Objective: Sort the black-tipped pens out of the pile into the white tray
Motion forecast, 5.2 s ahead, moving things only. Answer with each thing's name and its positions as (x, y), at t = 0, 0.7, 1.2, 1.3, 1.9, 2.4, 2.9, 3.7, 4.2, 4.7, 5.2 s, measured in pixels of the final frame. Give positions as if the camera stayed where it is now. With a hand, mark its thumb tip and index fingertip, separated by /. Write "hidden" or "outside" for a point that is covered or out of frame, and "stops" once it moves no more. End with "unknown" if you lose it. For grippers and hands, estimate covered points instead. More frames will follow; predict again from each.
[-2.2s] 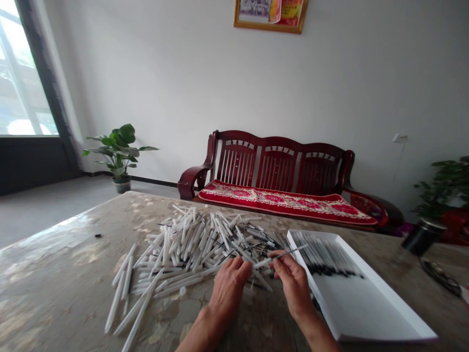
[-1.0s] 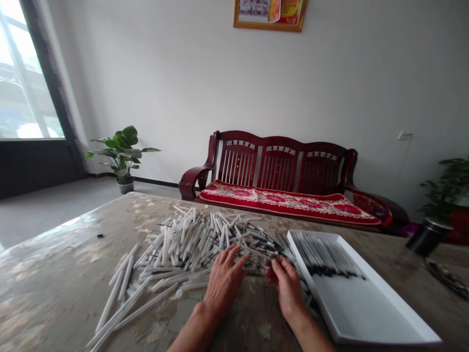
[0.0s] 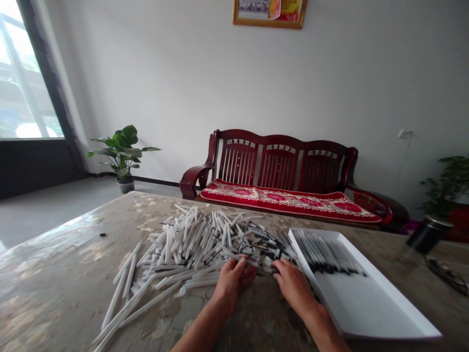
translucent white pen: (245, 261) (245, 261) (246, 261) (246, 261) (245, 260) (245, 260) (244, 260) (248, 257) (257, 281) (239, 254) (244, 254)
left hand: (247, 257)/(244, 258) (248, 257)/(243, 259) (247, 257)/(243, 259) (249, 257)/(244, 260) (248, 257)/(244, 259) (249, 256)/(245, 261) (249, 257)/(246, 262) (256, 261)/(253, 257) (261, 266)/(263, 280) (248, 254)/(244, 254) (245, 251)/(239, 252)
right hand: (279, 275)/(271, 271) (261, 268)/(260, 266) (262, 267)/(260, 267) (261, 268)/(259, 267) (260, 263)/(258, 265) (260, 259)/(258, 268) (258, 258)/(257, 269) (265, 251)/(264, 271) (274, 251)/(269, 257) (281, 256)/(273, 253) (268, 255)/(261, 255)

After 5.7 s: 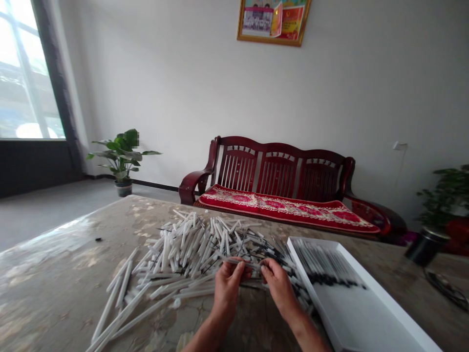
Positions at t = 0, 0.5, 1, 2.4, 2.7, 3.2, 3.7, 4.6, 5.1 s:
translucent white pen: (245, 263) (261, 263) (338, 246) hidden hidden hidden hidden hidden hidden
pen cap with black clip: (264, 265) (279, 255) hidden hidden hidden hidden hidden hidden hidden
left hand: (246, 262)/(243, 261) (254, 271)/(250, 263) (247, 269)/(246, 269) (231, 272)/(229, 249) (229, 266)/(230, 244) (232, 258)/(235, 242) (229, 244)/(231, 247) (224, 249)/(223, 248) (228, 249)/(226, 249)
right hand: (259, 266)/(258, 269) (275, 257)/(271, 258) (329, 242)/(328, 250) (257, 277)/(250, 272) (256, 275)/(252, 273) (262, 264)/(260, 265) (248, 280)/(248, 273) (263, 257)/(264, 258) (269, 252)/(269, 252)

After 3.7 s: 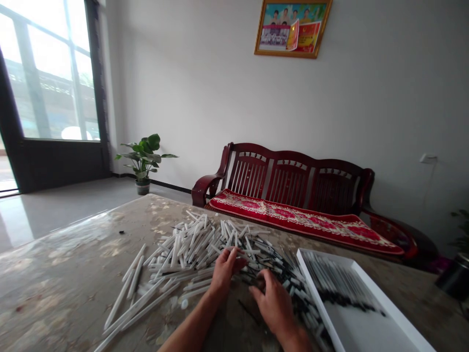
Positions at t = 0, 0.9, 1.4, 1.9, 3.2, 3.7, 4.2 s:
translucent white pen: (233, 250) (236, 253) (238, 256) (241, 256) (248, 263) stops
thin pen refill: hidden (276, 264) (282, 261) (266, 259) hidden hidden hidden
left hand: (239, 248)/(239, 251) (233, 253)/(232, 252) (236, 254)/(235, 253) (240, 256)/(238, 255) (246, 261)/(241, 260) (248, 262)/(243, 261) (250, 261)/(244, 262)
right hand: (255, 288)/(255, 280) (271, 266)/(272, 266) (278, 260)/(277, 260) (268, 269)/(268, 260) (265, 267)/(266, 267) (265, 267)/(265, 267) (269, 265)/(264, 276)

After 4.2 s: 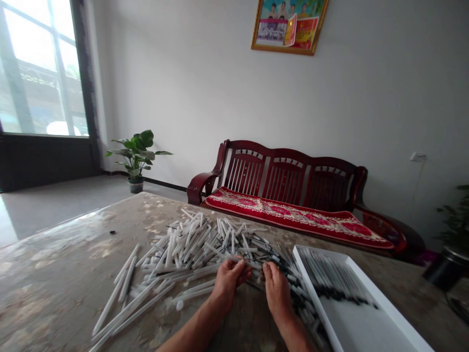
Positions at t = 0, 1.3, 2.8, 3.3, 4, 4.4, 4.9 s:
translucent white pen: (246, 262) (247, 263) (234, 255) (233, 256) (247, 261) stops
left hand: (247, 260)/(241, 260) (249, 260)/(243, 261) (243, 257)/(238, 256) (240, 254)/(237, 257) (248, 260)/(243, 258) (250, 260)/(245, 260) (254, 264)/(253, 261)
right hand: (266, 263)/(261, 273) (265, 263)/(263, 279) (267, 278)/(258, 280) (267, 278)/(258, 280) (267, 261)/(269, 260) stops

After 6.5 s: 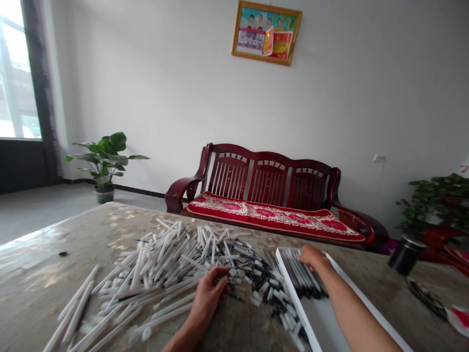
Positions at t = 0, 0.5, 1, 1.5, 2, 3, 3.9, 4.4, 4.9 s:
thin pen refill: hidden hidden hidden hidden (247, 267) (244, 271) (240, 277) hidden hidden
left hand: (231, 276)/(230, 272) (223, 266)/(224, 273) (219, 264)/(221, 273) (224, 265)/(226, 268) (209, 263)/(210, 265) (206, 265)/(206, 266) (224, 265)/(222, 271) (216, 264)/(216, 267) (225, 265)/(221, 271)
right hand: (300, 261)/(302, 263) (266, 259)/(264, 261) (242, 258)/(240, 254) (242, 259)/(240, 258) (249, 267)/(246, 266) (258, 272)/(254, 272) (243, 278)/(240, 274) (258, 284)/(255, 286) (257, 286)/(254, 287)

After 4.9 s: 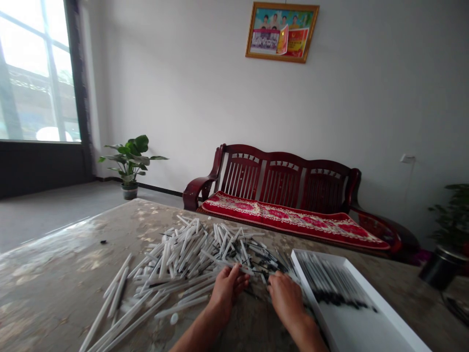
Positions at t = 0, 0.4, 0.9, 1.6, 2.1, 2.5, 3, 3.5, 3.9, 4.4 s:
translucent white pen: (234, 267) (237, 267) (240, 269) (241, 269) (241, 269) (243, 270) (244, 270) (245, 270) stops
left hand: (242, 263)/(238, 268) (241, 262)/(238, 267) (242, 264)/(239, 266) (242, 265)/(239, 267) (245, 265)/(241, 267) (247, 265)/(243, 268) (249, 266)/(246, 269) (250, 266)/(247, 270) stops
right hand: (273, 286)/(270, 287) (269, 281)/(266, 281) (260, 276)/(257, 275) (262, 275)/(258, 275) (261, 275)/(258, 276) (260, 272)/(259, 282) (263, 272)/(261, 286) (264, 272)/(261, 287) (262, 274)/(259, 283) (261, 274)/(260, 290)

